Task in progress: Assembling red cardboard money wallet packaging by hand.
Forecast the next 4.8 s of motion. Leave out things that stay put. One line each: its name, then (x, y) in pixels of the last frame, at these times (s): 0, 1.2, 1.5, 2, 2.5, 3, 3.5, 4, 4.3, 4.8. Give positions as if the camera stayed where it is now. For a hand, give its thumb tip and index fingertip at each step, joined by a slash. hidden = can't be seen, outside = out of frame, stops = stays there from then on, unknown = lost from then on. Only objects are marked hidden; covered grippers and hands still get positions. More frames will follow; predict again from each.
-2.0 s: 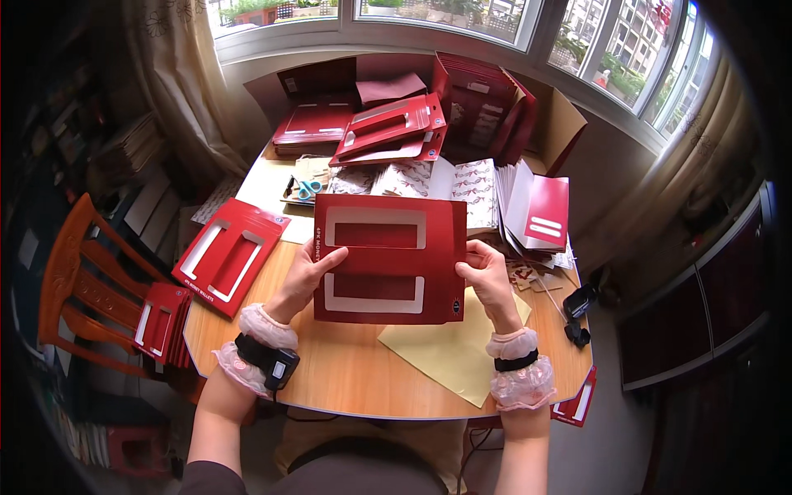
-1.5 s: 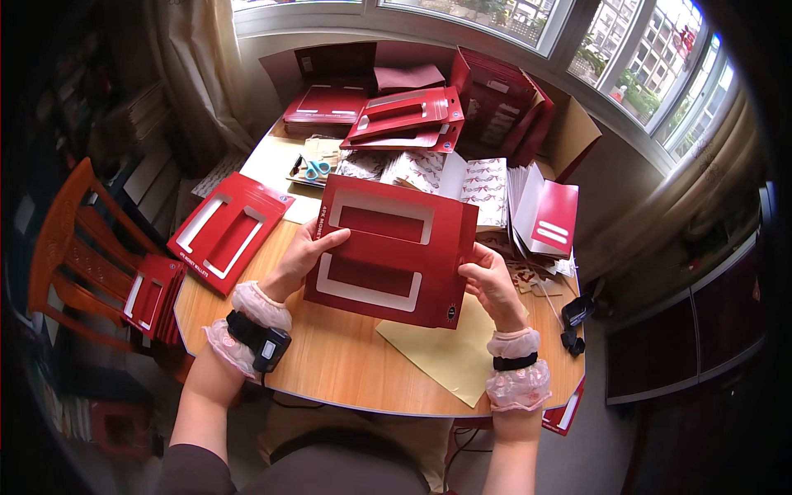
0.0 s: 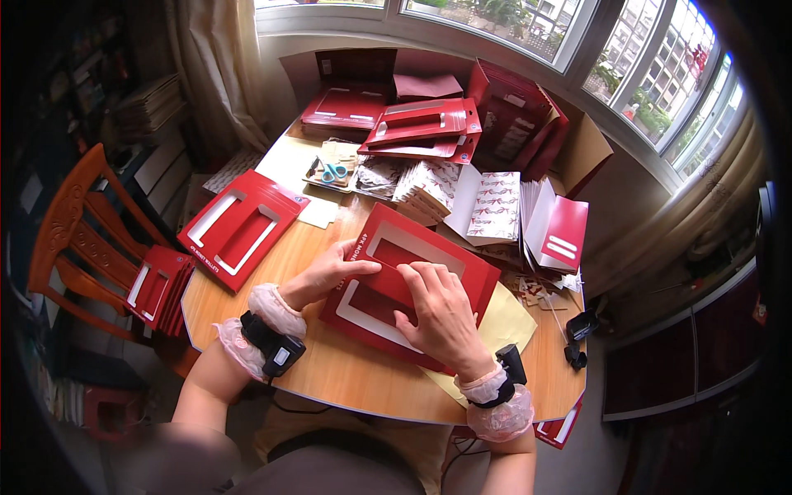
red cardboard money wallet box with two windows: (408, 287) (404, 311) (402, 315) (400, 313) (393, 360) (400, 353) (397, 343) (397, 342) (404, 331) (409, 330)
left hand: (378, 266)/(383, 252) (384, 296)/(391, 278) (386, 299)/(392, 278) (383, 294)/(389, 279) (382, 333)/(394, 317) (388, 309)/(397, 279) (385, 283)/(389, 268) (383, 284)/(385, 271) (377, 259)/(376, 248) (375, 259)/(368, 250)
right hand: (404, 311)/(405, 269) (401, 329)/(409, 313) (396, 332)/(408, 317) (383, 319)/(395, 307) (410, 307)/(411, 269) (426, 289)/(428, 275) (437, 282)/(441, 267) (439, 281)/(443, 268) (455, 272)/(459, 260) (455, 269)/(458, 256)

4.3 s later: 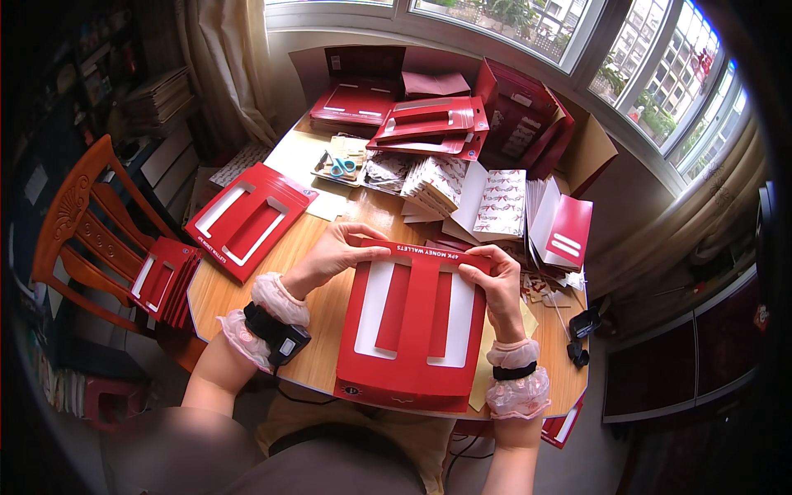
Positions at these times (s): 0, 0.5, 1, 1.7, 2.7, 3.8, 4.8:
red cardboard money wallet box with two windows: (412, 324) (417, 323) (414, 320) (416, 322) (438, 303) (435, 304) (437, 191)
left hand: (386, 253)/(386, 242) (384, 252)/(377, 243) (385, 246)/(373, 238) (383, 248)/(380, 241) (388, 258)/(399, 236) (386, 259)/(397, 240) (382, 233)/(386, 208)
right hand: (463, 266)/(467, 255) (463, 263)/(467, 251) (467, 262)/(474, 251) (468, 257)/(474, 249) (481, 262)/(482, 267) (493, 265)/(484, 278) (470, 255)/(468, 235)

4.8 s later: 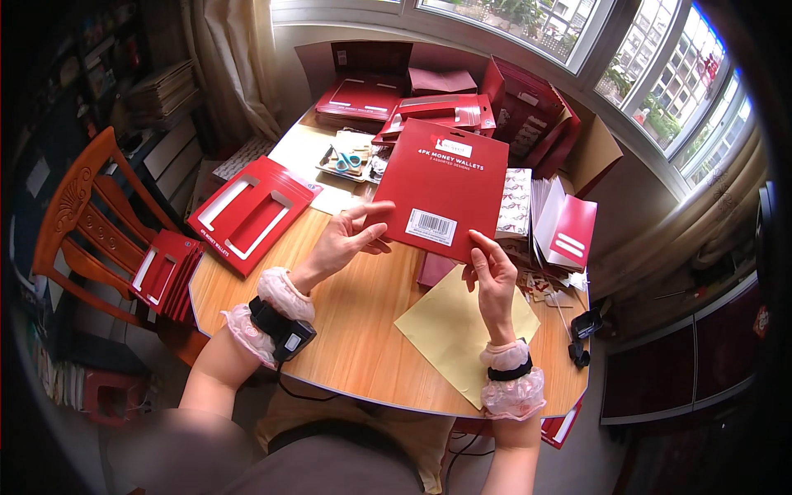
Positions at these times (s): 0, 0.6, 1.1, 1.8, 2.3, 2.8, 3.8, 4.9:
red cardboard money wallet box with two windows: (441, 188) (437, 190) (435, 189) (467, 203) (485, 250) (443, 253) (410, 282) (407, 311)
left hand: (385, 229)/(389, 204) (384, 237)/(389, 212) (374, 220)/(382, 209) (368, 225)/(385, 212) (380, 244)/(400, 250) (373, 210)/(388, 235) (365, 207)/(366, 205) (379, 228)/(390, 234)
right hand: (472, 253)/(471, 233) (454, 264)/(469, 234) (464, 257)/(483, 220) (486, 253)/(511, 215) (522, 257)/(536, 246) (506, 257)/(505, 248) (475, 270)/(474, 251) (393, 242)/(393, 238)

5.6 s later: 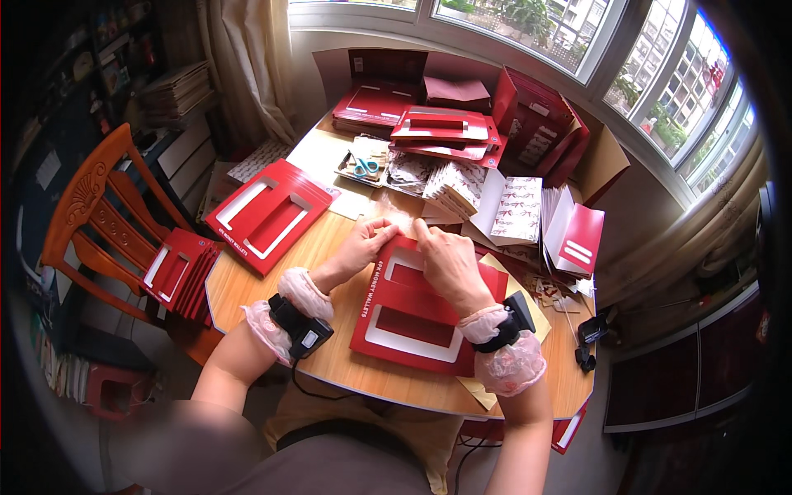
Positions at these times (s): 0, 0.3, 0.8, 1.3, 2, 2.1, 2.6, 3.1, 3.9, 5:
red cardboard money wallet box with two windows: (426, 307) (420, 316) (429, 320) (424, 304) (409, 311) (407, 312) (415, 318) stops
yellow sticker backing sheet: (517, 303) (517, 303) (517, 303) (517, 303) (496, 327) (505, 318) (505, 280) (462, 239) (413, 205) (403, 208)
left hand: (395, 228)/(403, 236) (394, 224)/(398, 232) (402, 242)/(403, 243) (386, 236)/(390, 237) (384, 254)/(388, 241) (386, 256)/(389, 241) (384, 222)/(389, 211) (388, 222)/(404, 230) (397, 226)/(403, 216) (390, 231)/(401, 225)
right hand: (429, 247)/(424, 232) (448, 264)/(449, 239) (454, 283)/(448, 259) (495, 282)/(507, 258) (502, 283)/(511, 275) (525, 271)/(526, 273) (558, 234)/(552, 234) (518, 212)/(515, 211) (471, 218)/(473, 210) (419, 235)/(419, 229)

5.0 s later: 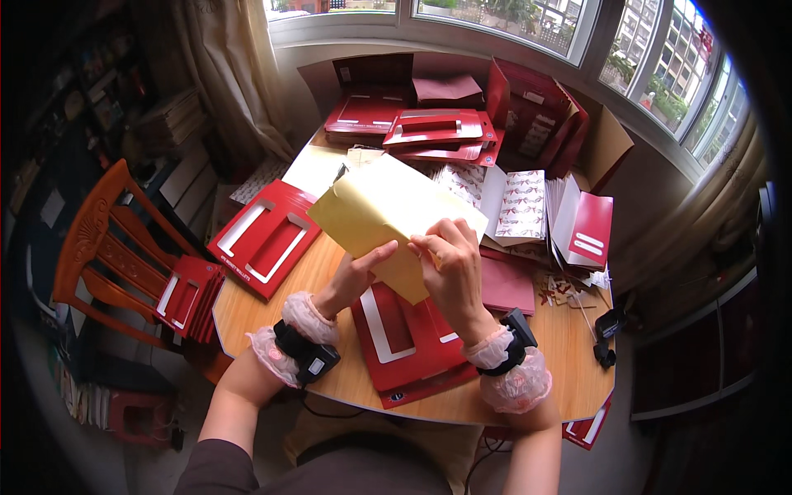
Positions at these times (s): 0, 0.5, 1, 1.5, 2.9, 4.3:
red cardboard money wallet box with two windows: (415, 337) (415, 337) (415, 337) (415, 337) (415, 337) (421, 321)
yellow sticker backing sheet: (394, 223) (402, 231) (403, 232) (400, 229) (402, 232) (363, 205)
left hand: (389, 244)/(401, 236) (389, 244)/(398, 236) (391, 248)/(401, 243) (392, 247)/(403, 245) (392, 249)/(401, 239) (390, 283)/(389, 254)
right hand: (418, 247)/(417, 240) (426, 251)/(422, 249) (426, 243)/(427, 244) (418, 254)/(420, 248) (444, 224)/(441, 225) (476, 243)/(470, 247)

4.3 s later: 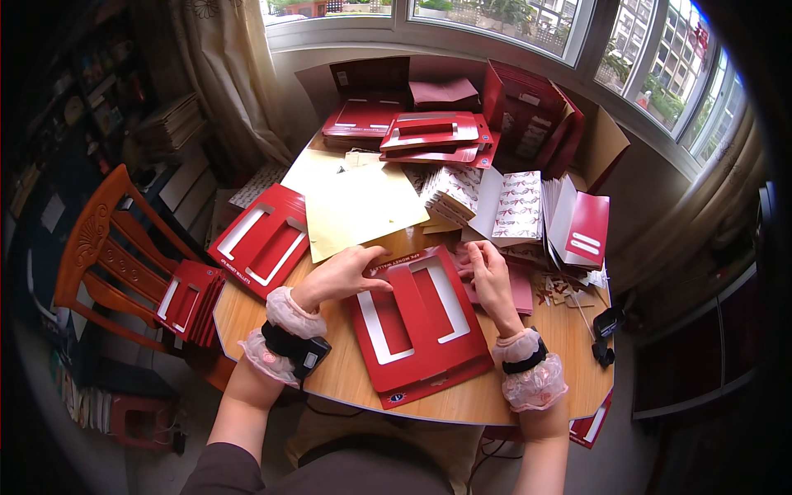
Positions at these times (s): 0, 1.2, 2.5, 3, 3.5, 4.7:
red cardboard money wallet box with two windows: (417, 322) (460, 362) (417, 349) stops
left hand: (387, 285)/(386, 256) (432, 311)/(437, 299) (413, 287)/(419, 271) (415, 293)/(421, 282) stops
right hand: (472, 245)/(466, 249) (484, 242)/(443, 237) (484, 250)/(477, 244) (476, 246)/(477, 243) (450, 270)/(451, 268) (444, 280)/(447, 278)

